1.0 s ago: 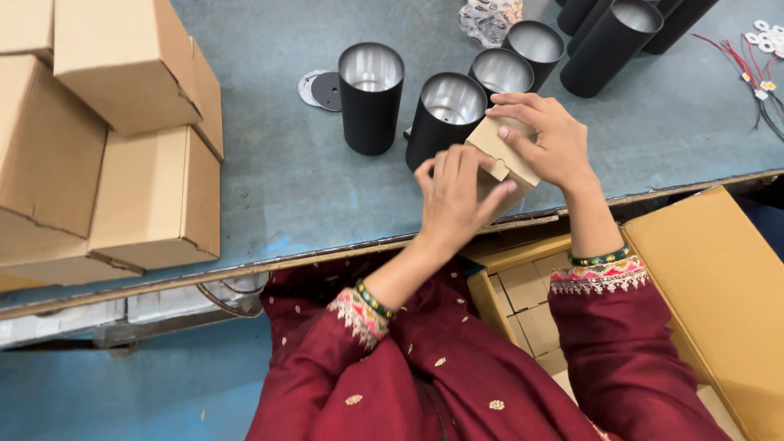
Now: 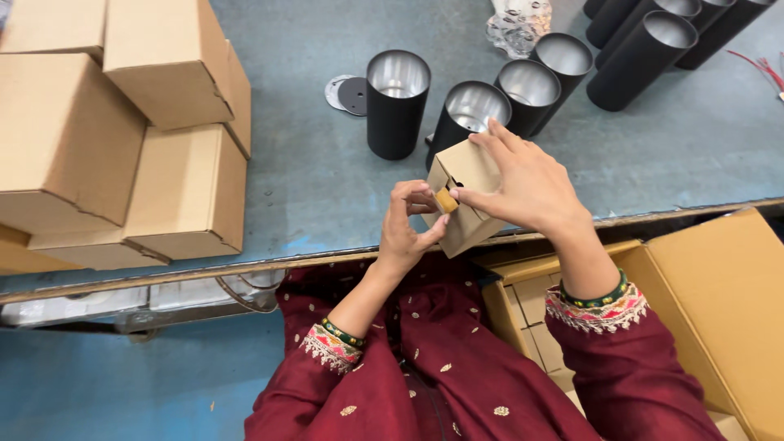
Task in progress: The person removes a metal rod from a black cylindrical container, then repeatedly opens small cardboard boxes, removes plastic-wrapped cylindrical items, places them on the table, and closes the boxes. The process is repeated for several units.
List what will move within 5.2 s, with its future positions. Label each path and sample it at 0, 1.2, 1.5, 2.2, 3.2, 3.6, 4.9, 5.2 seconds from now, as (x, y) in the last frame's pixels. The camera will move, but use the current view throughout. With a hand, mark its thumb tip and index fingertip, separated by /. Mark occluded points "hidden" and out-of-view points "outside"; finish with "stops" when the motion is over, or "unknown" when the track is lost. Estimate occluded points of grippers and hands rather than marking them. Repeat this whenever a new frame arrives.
small brown cardboard box: (472, 196) (482, 197) (478, 199) (485, 196) (484, 197) (485, 200) (504, 188) (508, 189)
black metal cylinder: hidden hidden hidden (494, 189) (494, 189) (494, 189) (723, 165) (620, 175)
clear plastic bag: hidden hidden hidden (490, 173) (492, 176) (505, 189) (526, 173) (518, 185)
left hand: (448, 216)/(425, 185) (478, 176)/(481, 134) (474, 165)/(479, 125) (447, 125)/(450, 89) (466, 190)/(465, 172) (507, 181)/(518, 159) (496, 234)/(509, 153) (491, 240)/(474, 197)
right hand: (459, 193)/(477, 134) (544, 194)/(544, 167) (514, 216)/(495, 165) (501, 250)/(535, 224) (508, 213)/(524, 201) (516, 181)/(514, 178) (695, 200)/(730, 187) (613, 182)/(631, 173)

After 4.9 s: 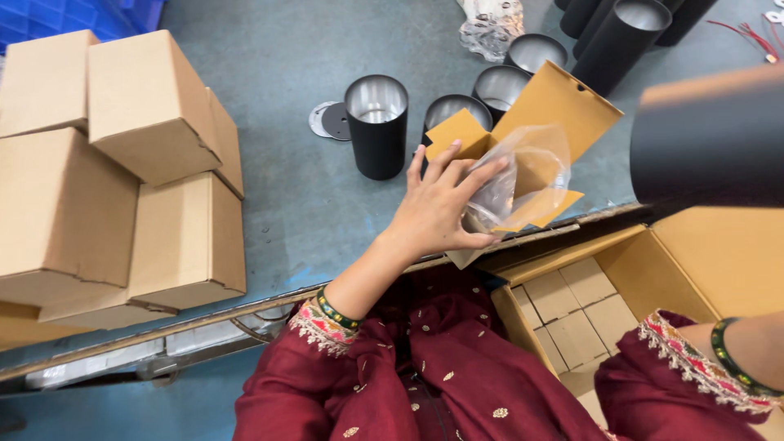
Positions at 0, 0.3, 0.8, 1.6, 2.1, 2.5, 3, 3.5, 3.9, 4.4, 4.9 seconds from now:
small brown cardboard box: (496, 196) (501, 197) (503, 195) (494, 196) (483, 192) (484, 192) (486, 192) (485, 192) (483, 193) (488, 195) (434, 222)
black metal cylinder: (713, 149) (613, 166) (586, 141) stops
left hand: (495, 243)/(497, 162) (491, 250)/(469, 208) (488, 209)/(475, 196) (495, 227)/(484, 182) (452, 226)/(449, 214) (455, 211)/(441, 200) (463, 211)/(435, 189) (439, 193)/(424, 172) (446, 201)/(432, 174) (468, 195)/(459, 163) (450, 285)/(406, 191)
right hand: (690, 186)/(724, 170) (607, 173)/(624, 162) (559, 192)/(563, 135) (512, 186)/(539, 143) (481, 207)/(468, 190) (459, 226)/(475, 187) (455, 229)/(474, 191) (458, 212)/(475, 195) (459, 211)/(476, 190) (469, 225)/(498, 178) (425, 298)/(439, 255)

